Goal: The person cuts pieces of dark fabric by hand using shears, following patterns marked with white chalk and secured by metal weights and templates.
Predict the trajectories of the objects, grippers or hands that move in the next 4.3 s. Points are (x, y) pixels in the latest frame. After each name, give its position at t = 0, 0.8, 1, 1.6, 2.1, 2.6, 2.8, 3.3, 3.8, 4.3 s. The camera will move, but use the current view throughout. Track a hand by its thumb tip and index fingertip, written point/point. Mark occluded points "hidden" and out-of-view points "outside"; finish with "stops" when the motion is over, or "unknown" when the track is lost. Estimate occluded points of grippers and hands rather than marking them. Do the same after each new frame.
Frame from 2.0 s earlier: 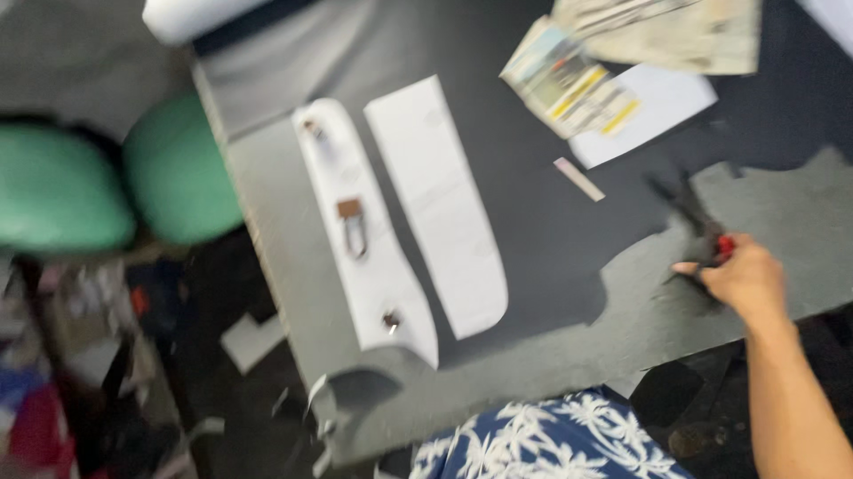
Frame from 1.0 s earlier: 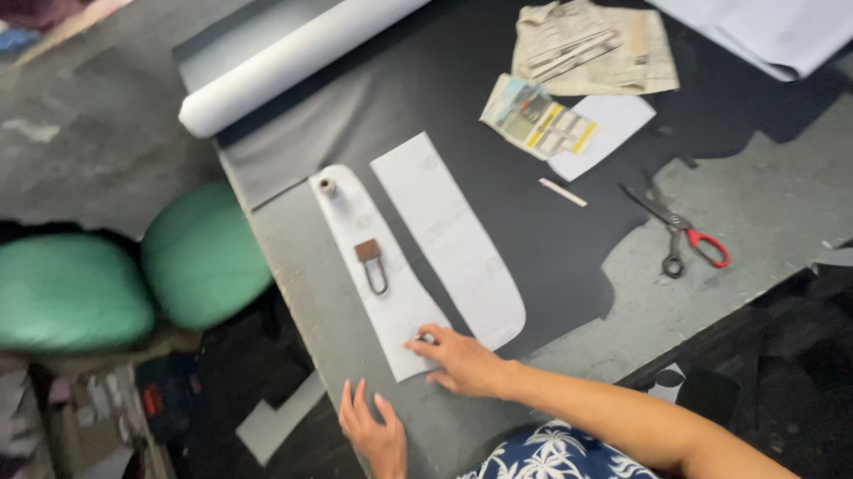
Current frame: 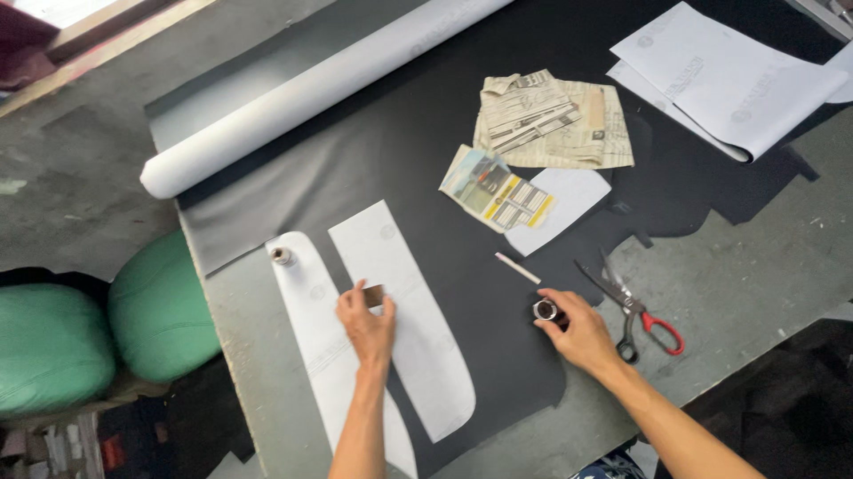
rusty padlock: (373, 298) (458, 228) (448, 229) (464, 224) stops
short wide metal socket: (546, 310) (567, 235) (557, 236) stops
tall metal socket: (281, 255) (281, 255) (281, 255) (280, 280) (455, 218) (441, 215) stops
white chalk pencil: (517, 267) (517, 267) (512, 272) (531, 296) (540, 292) (543, 297) (539, 304) (494, 366) (430, 397) (374, 367)
curved white template with pointed tip and dark reverse: (327, 353) (327, 353) (327, 353) (327, 353) (327, 353) (307, 345) (306, 346) (315, 355) (305, 387) (284, 406)
left hand: (388, 299)/(364, 281) (474, 232)/(453, 221) (463, 229)/(441, 219) (290, 281)/(280, 265) (454, 229)/(453, 205) (348, 369)/(324, 363) (333, 376)/(315, 367) (344, 389)/(328, 380) (305, 426)/(285, 411) (287, 454)/(267, 435)
right hand: (538, 322)/(540, 293) (555, 245)/(557, 221) (529, 270)/(525, 248) (546, 286)/(530, 263) (553, 285)/(534, 267) (558, 295)/(539, 277) (554, 305)/(536, 287) (505, 373)/(479, 343) (413, 404)/(394, 391) (334, 382)/(333, 387)

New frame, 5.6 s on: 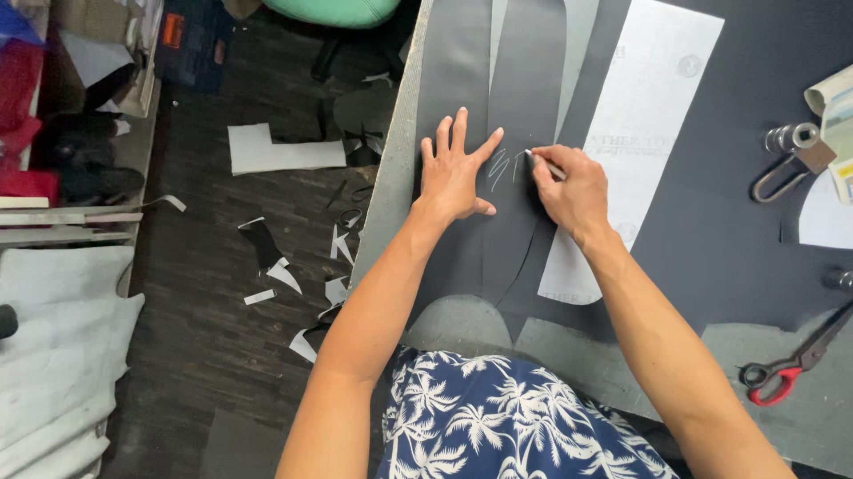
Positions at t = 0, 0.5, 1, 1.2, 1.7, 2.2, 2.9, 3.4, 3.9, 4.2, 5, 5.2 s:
rusty padlock: (794, 170) (794, 170) (794, 170) (794, 170) (794, 170) (794, 170) (794, 170) (794, 170) (794, 170) (794, 170) (742, 185) (733, 187)
white chalk pencil: (546, 164) (504, 230) (534, 226) (535, 226) (624, 280) (691, 302) (611, 258) (605, 254) (778, 251) (778, 238) (776, 199) (776, 193)
curved white template with pointed tip and dark reverse: (450, 113) (450, 113) (450, 113) (450, 113) (461, 130) (539, 118) (523, 152) (494, 145) (504, 140) stops
cut dark fabric piece: (520, 153) (520, 153) (520, 153) (520, 153) (520, 153) (520, 153) (520, 153) (464, 115) (513, 102) stops
left hand: (488, 217)/(501, 130) (488, 191)/(494, 130) (489, 194)/(498, 130) (486, 190)/(494, 124) (459, 172)/(430, 137) (566, 178)/(547, 144) (520, 196)/(528, 132) (524, 181)/(540, 124) (557, 228)/(591, 160) (553, 224)/(586, 155) (549, 231)/(585, 159) (549, 233)/(587, 159)
right hand: (534, 165)/(530, 157) (505, 233)/(497, 222) (529, 223)/(529, 216) (528, 226)/(528, 218) (612, 270)/(606, 259) (686, 277)/(671, 264) (578, 265)/(604, 239) (569, 264)/(595, 237) (761, 248)/(760, 236) (791, 200)/(789, 188) unknown

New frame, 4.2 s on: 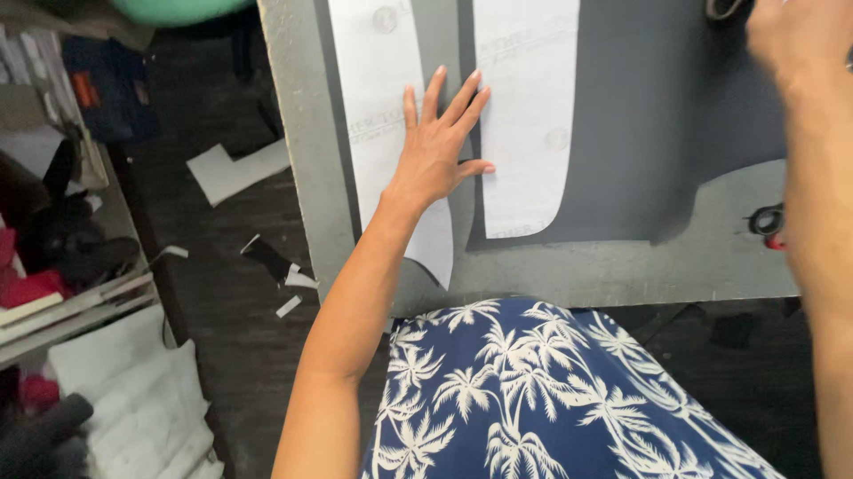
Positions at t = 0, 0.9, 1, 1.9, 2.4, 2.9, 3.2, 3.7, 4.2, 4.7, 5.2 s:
red and black handled shears: (769, 226) (769, 226) (769, 226) (769, 226) (769, 226) (769, 226) (769, 226) (769, 226) (769, 226) (769, 226) (830, 198)
rusty padlock: (722, 8) (663, 48) (652, 56) (560, 79) (560, 79) (560, 79) (560, 79) (560, 79) (560, 79) (554, 93) (501, 51)
short wide metal socket: outside outside outside outside (841, 105) (533, 211) (513, 204) stops
white chalk pencil: (735, 88) (717, 39) (714, 32) (781, 22) outside (583, 188) outside outside outside outside outside
left hand: (490, 173)/(486, 88) (489, 183)/(486, 93) (489, 184)/(488, 93) (493, 190)/(495, 101) (498, 193)/(502, 104) (500, 199)/(506, 110) (495, 201)/(497, 112) (497, 206)/(498, 115) (502, 198)/(500, 115) (541, 87)/(550, 40) (508, 64)/(487, 22)

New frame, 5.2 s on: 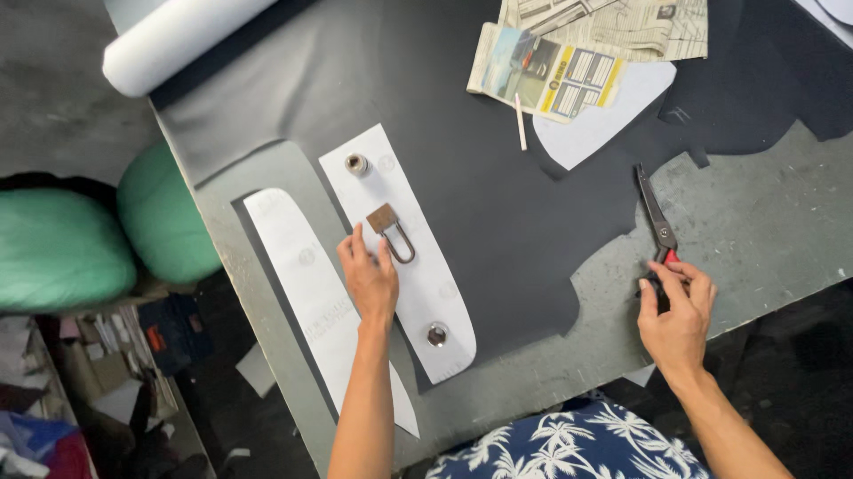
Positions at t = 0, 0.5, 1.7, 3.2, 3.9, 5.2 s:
red and black handled shears: (664, 242) (651, 288) (451, 437) (420, 402) (402, 362) (345, 274)
thin dark fabric offcut strip: hidden hidden (397, 361) (392, 356) (382, 333) (374, 332)
left hand: (383, 246)/(360, 227) (383, 324)/(364, 307) (394, 386)/(393, 386) (391, 387)/(390, 390) stops
right hand: (643, 288)/(649, 267) (647, 328)/(661, 283) outside/(446, 476) (405, 453)/(414, 437) (384, 407)/(397, 394) (322, 306)/(338, 308)

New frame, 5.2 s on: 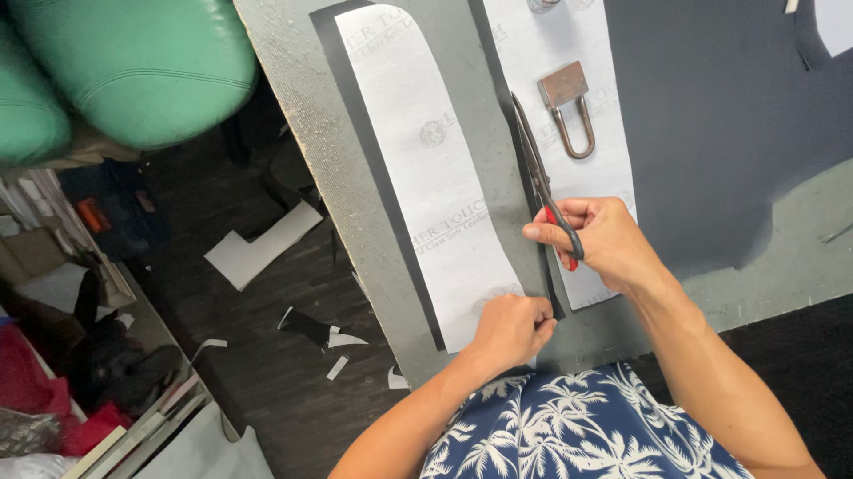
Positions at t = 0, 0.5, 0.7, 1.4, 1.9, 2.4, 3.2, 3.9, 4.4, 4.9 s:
red and black handled shears: (542, 186) (516, 108) (510, 85) (642, 236) (603, 380) (532, 329) (508, 302) (499, 304) (509, 302) (517, 299)
thin dark fabric offcut strip: (544, 259) (533, 229) (534, 225) (511, 203) (605, 161) stops
left hand: (551, 324)/(545, 321) (551, 326)/(547, 323) (550, 328)/(547, 325) (544, 352)/(519, 347) (587, 279)/(606, 256) (570, 267)/(604, 251) (557, 267)/(593, 251) (558, 264)/(594, 251) (561, 262)/(595, 251) (566, 260)/(597, 251)
right hand: (527, 231)/(535, 232) (497, 153)/(511, 157) (489, 124)/(506, 132) (624, 288)/(623, 275) (587, 415)/(588, 404) (501, 356)/(495, 345) (471, 307)/(464, 312) (465, 306)/(458, 314) (477, 303)/(468, 310) (484, 302)/(478, 308)

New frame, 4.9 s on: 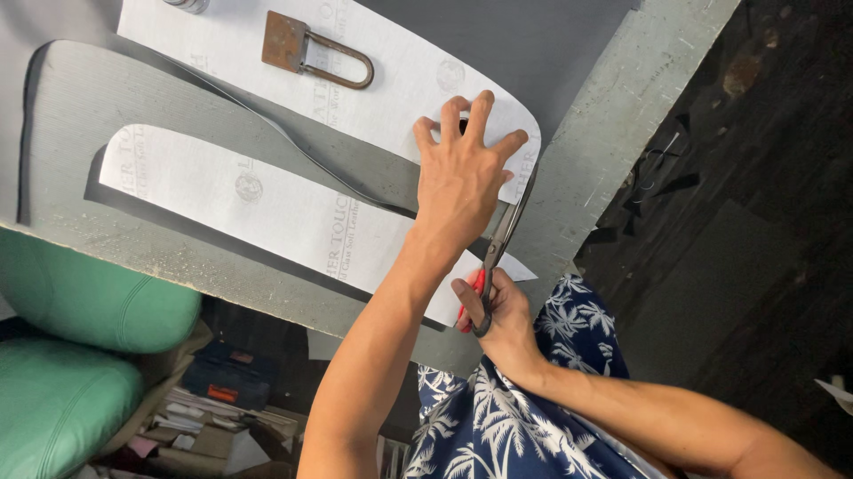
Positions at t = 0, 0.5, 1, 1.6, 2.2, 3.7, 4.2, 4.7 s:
red and black handled shears: (493, 253) (496, 249) (504, 248) (530, 243) (569, 231) (590, 139) (562, 106) (538, 84)
left hand: (504, 176)/(522, 138) (502, 177)/(522, 138) (504, 177)/(523, 139) (505, 180)/(525, 139) (505, 193)/(518, 134) (519, 192)/(481, 139) (518, 189)/(491, 144) (519, 185)/(495, 144)
right hand: (457, 288)/(463, 293) (459, 287)/(465, 291) (468, 282)/(477, 287) (500, 280)/(506, 284) (550, 286)/(561, 280) (603, 198)/(620, 176) (580, 168)/(592, 145) (556, 146)/(563, 123)

